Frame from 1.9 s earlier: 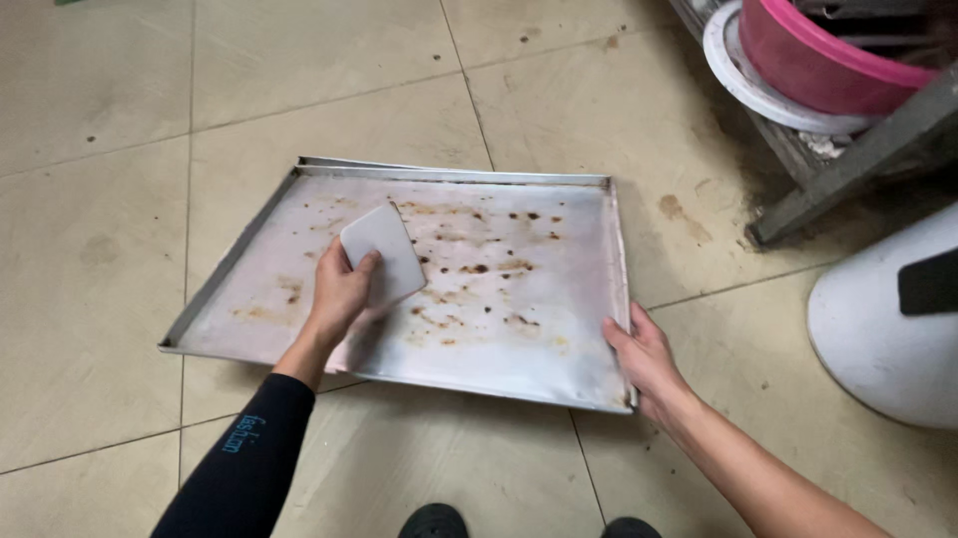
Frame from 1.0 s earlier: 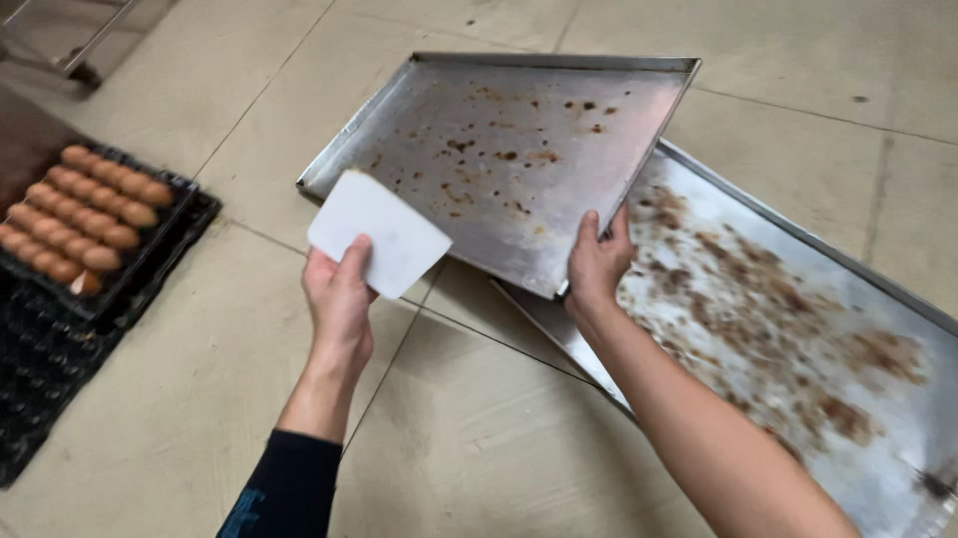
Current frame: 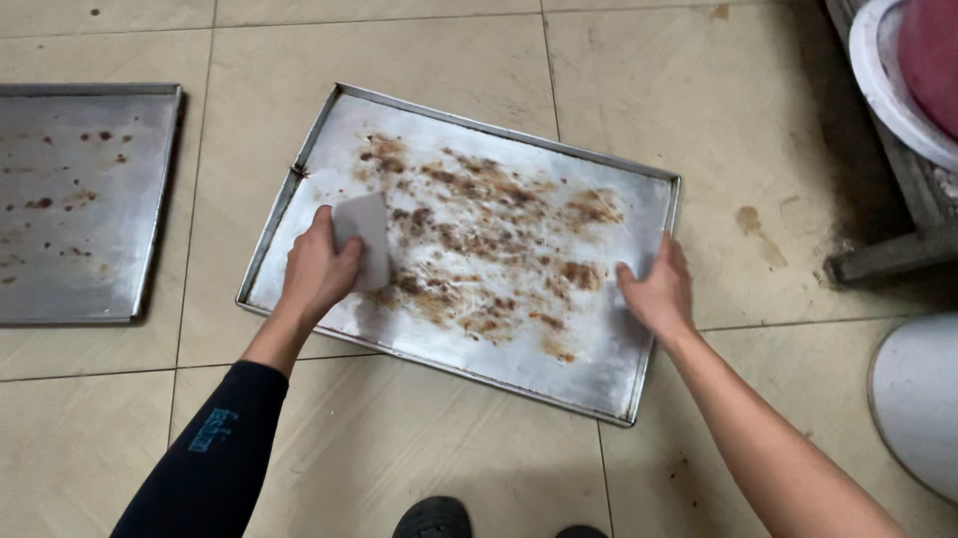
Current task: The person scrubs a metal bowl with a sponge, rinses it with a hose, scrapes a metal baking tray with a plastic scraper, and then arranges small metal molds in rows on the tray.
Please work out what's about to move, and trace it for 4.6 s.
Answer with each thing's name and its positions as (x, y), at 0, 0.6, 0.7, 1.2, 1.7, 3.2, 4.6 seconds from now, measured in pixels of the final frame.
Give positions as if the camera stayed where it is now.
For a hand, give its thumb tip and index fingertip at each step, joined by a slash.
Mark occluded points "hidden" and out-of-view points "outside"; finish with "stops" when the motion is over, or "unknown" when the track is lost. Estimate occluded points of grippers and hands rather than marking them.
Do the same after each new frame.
heavily stained metal baking tray: (472, 247) (474, 242) (473, 240) (472, 239) (485, 246) (481, 237) (498, 225)
white plastic scraper: (362, 242) (344, 236) (409, 229) (485, 277) (336, 225) (448, 309) (435, 208)
left hand: (355, 240)/(331, 213) (342, 193)/(332, 191) (401, 200)/(397, 193) (472, 287)/(483, 273) (332, 210)/(321, 193) (462, 287)/(446, 284) (446, 195)/(429, 170)
right hand: (622, 267)/(671, 232) (615, 294)/(667, 274) (615, 291)/(664, 272) (623, 290)/(659, 270) (622, 293)/(664, 276) (634, 332)/(646, 299) (637, 341)/(653, 303)

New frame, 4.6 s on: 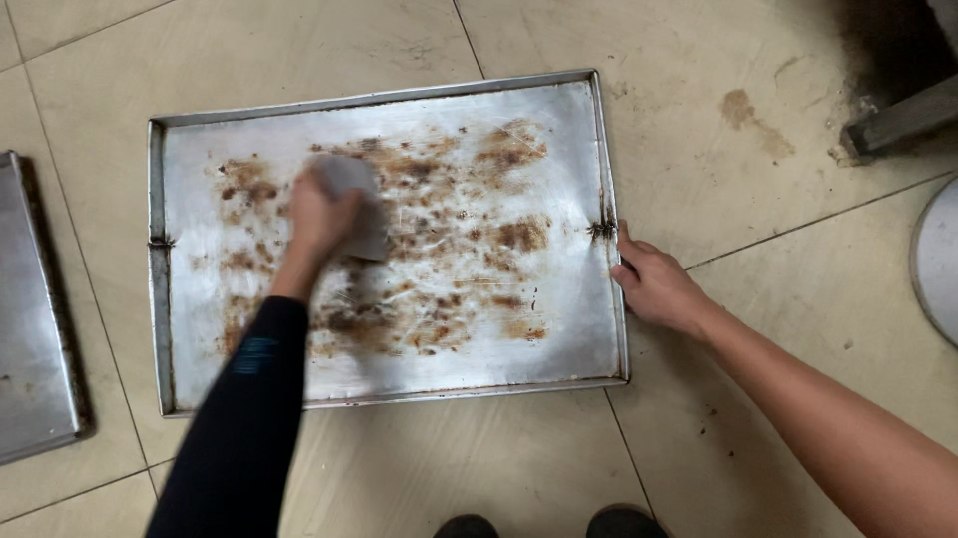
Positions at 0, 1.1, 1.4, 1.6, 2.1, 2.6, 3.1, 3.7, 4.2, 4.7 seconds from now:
heavily stained metal baking tray: (386, 242) (434, 252) (428, 246) (424, 244) (433, 250) (511, 359) hidden hidden hidden hidden
white plastic scraper: (352, 206) (434, 341) (569, 296) (578, 288) (578, 303) (565, 294) outside hidden hidden hidden
left hand: (356, 187)/(326, 166) (439, 334)/(402, 314) (570, 298)/(539, 270) (584, 285)/(553, 259) (578, 294)/(556, 273) (565, 282)/(561, 256) outside outside unknown
right hand: (614, 270)/(619, 221) (596, 282)/(591, 226) (602, 279)/(594, 266) (595, 277)/(591, 272) (602, 265)/(595, 273) (621, 260)/(605, 268) outside outside outside (616, 240)/(625, 225)

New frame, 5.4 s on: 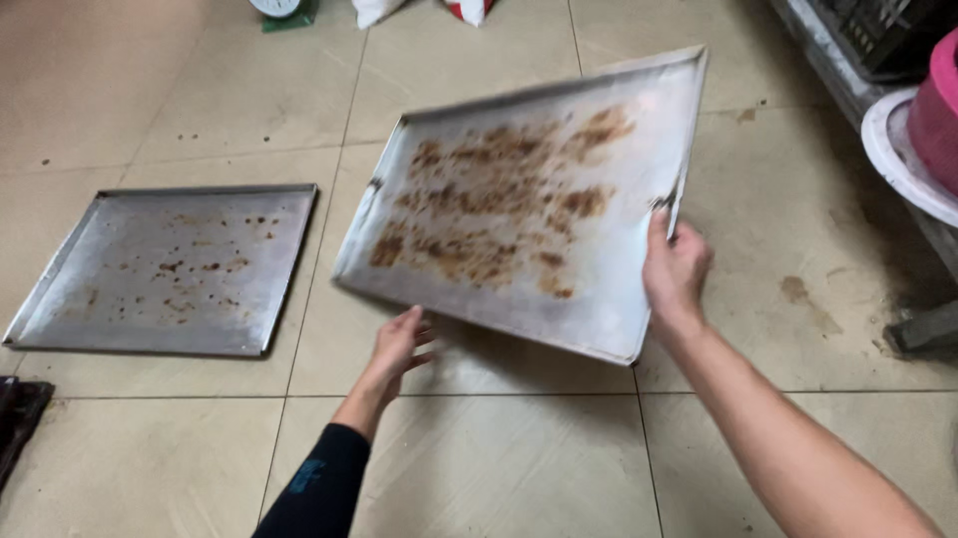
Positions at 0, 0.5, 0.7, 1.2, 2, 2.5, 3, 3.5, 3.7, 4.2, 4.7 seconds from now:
lightly spotted metal baking tray: (180, 266) (180, 266) (180, 266) (180, 266) (180, 266) (187, 276) (305, 324) (390, 343) (428, 356) (562, 274) (668, 169)
heavily stained metal baking tray: (509, 206) (430, 117) (396, 164) (246, 66) (79, 283) (73, 266) (200, 349) (330, 412) (387, 437) (567, 349) (695, 135)
left hand: (414, 306)/(423, 312) (449, 296)/(454, 297) (420, 303)/(428, 303) (328, 294)/(343, 291) (162, 464)/(180, 457) (170, 443)/(188, 438) (237, 394)/(262, 389) (337, 393)/(344, 390) (378, 405)/(384, 407) (497, 302)/(494, 297) (613, 170)/(612, 171)
right hand: (658, 210)/(652, 243) (564, 186)/(549, 143) (541, 223)/(511, 186) (496, 31)/(494, 51) (279, 286)/(285, 300) (247, 260)/(253, 278) (369, 280)/(376, 288) (480, 328)/(472, 322) (539, 356)/(527, 344) (754, 290)/(721, 290) (834, 220)/(808, 229)

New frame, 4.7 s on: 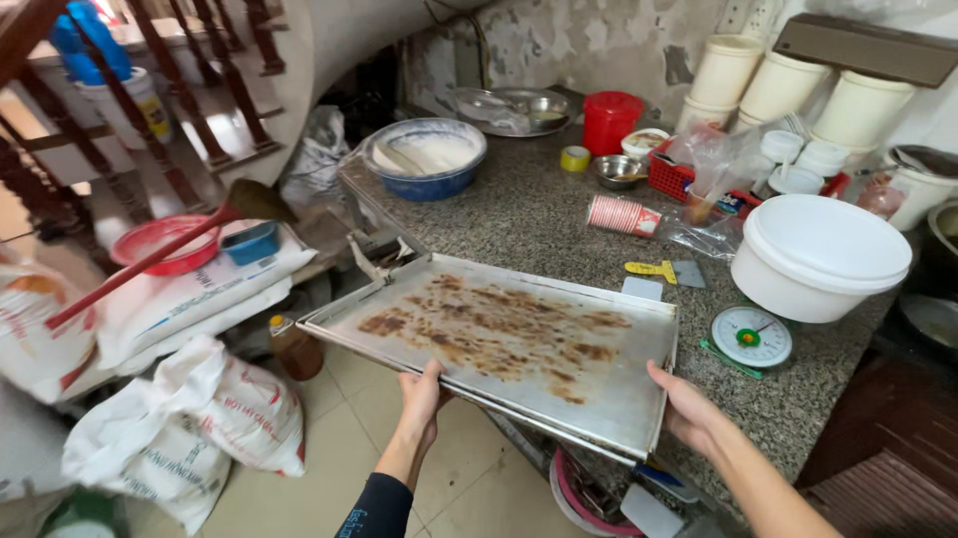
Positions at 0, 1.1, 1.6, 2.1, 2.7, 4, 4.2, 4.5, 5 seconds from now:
lightly spotted metal baking tray: (494, 351) (533, 297) stops
heavily stained metal baking tray: (501, 336) (536, 268) (570, 203) (485, 132) (2, 379) hidden hidden hidden hidden
left hand: (440, 368)/(440, 369) (455, 288)/(446, 290) (474, 243)/(489, 266) (469, 206)/(474, 214) outside unknown
right hand: (649, 367)/(632, 376) (637, 326)/(631, 337) (682, 190)/(666, 202) (591, 155)/(578, 154) (218, 240)/(204, 260) unknown

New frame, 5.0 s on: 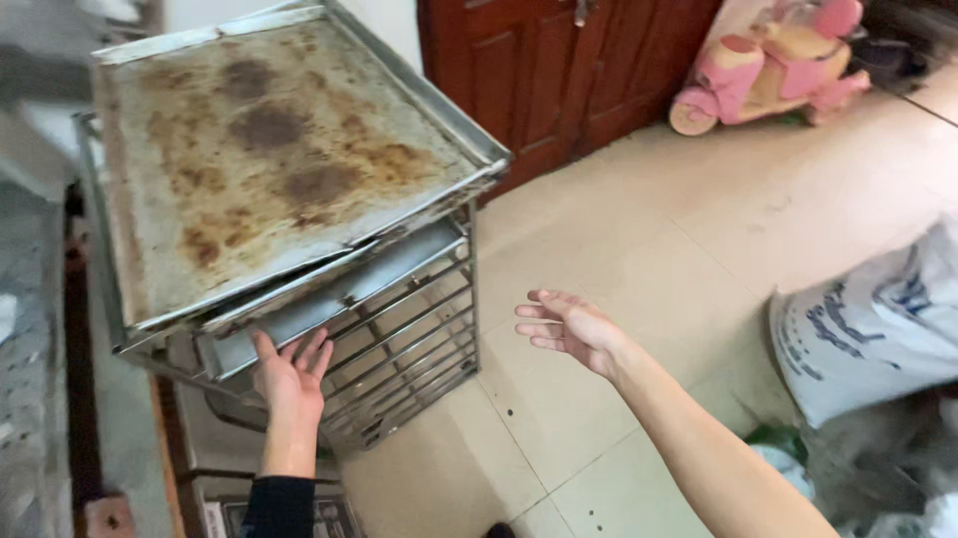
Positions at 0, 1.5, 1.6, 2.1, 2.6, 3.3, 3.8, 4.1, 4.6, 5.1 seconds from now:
left hand: (262, 338)/(286, 333) outside outside outside outside outside outside unknown
right hand: (544, 295)/(527, 298) outside outside outside outside outside unknown

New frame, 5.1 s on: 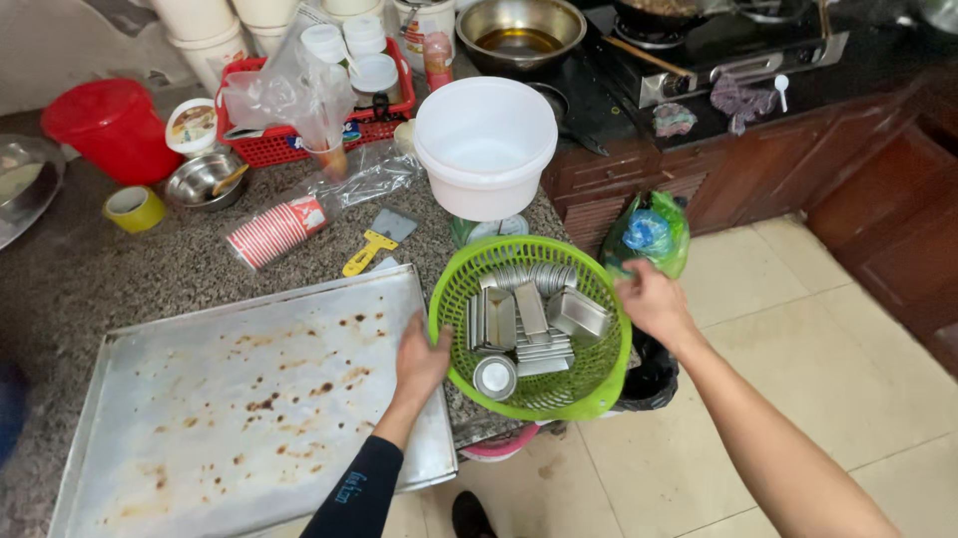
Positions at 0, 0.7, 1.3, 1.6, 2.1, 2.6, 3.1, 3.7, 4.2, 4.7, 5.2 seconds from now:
stack of small round metal molds: (530, 276) (522, 284) (517, 258) (519, 254) (437, 250) (333, 276) (382, 303) (338, 336) (386, 336) stops
left hand: (447, 321)/(418, 303) (485, 285)/(471, 290) (480, 254)/(466, 247) (484, 250)/(475, 241) (403, 289)/(407, 284) (245, 327)/(264, 320) (222, 339)/(208, 323) (128, 353)/(106, 336) (262, 354)/(248, 324) (288, 308)/(290, 292) (318, 310)/(324, 313)
right hand: (620, 283)/(629, 268) (542, 287)/(566, 265) (558, 250)/(562, 228) (579, 238)/(559, 214) (460, 226)/(484, 194) (312, 228)/(290, 258) (339, 254)/(320, 273) (287, 286)/(275, 311) (345, 286)/(331, 313) (341, 299)/(341, 308) (320, 305)/(349, 298)

